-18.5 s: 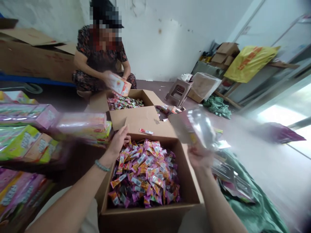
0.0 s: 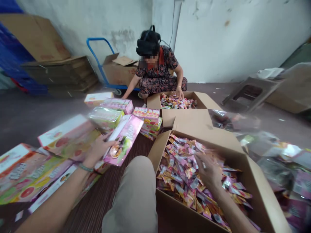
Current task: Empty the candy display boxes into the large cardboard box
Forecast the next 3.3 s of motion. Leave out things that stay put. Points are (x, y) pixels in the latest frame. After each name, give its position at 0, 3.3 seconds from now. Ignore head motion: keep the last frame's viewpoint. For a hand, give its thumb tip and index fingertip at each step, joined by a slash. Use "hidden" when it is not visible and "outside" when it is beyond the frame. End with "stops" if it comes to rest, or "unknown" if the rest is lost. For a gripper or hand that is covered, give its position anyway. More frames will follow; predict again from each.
purple passion fruit candy display box: (121, 139) (217, 143)
left hand: (120, 139)/(118, 130) (205, 130)/(207, 134)
right hand: (195, 158)/(192, 155) (244, 153)/(235, 158)

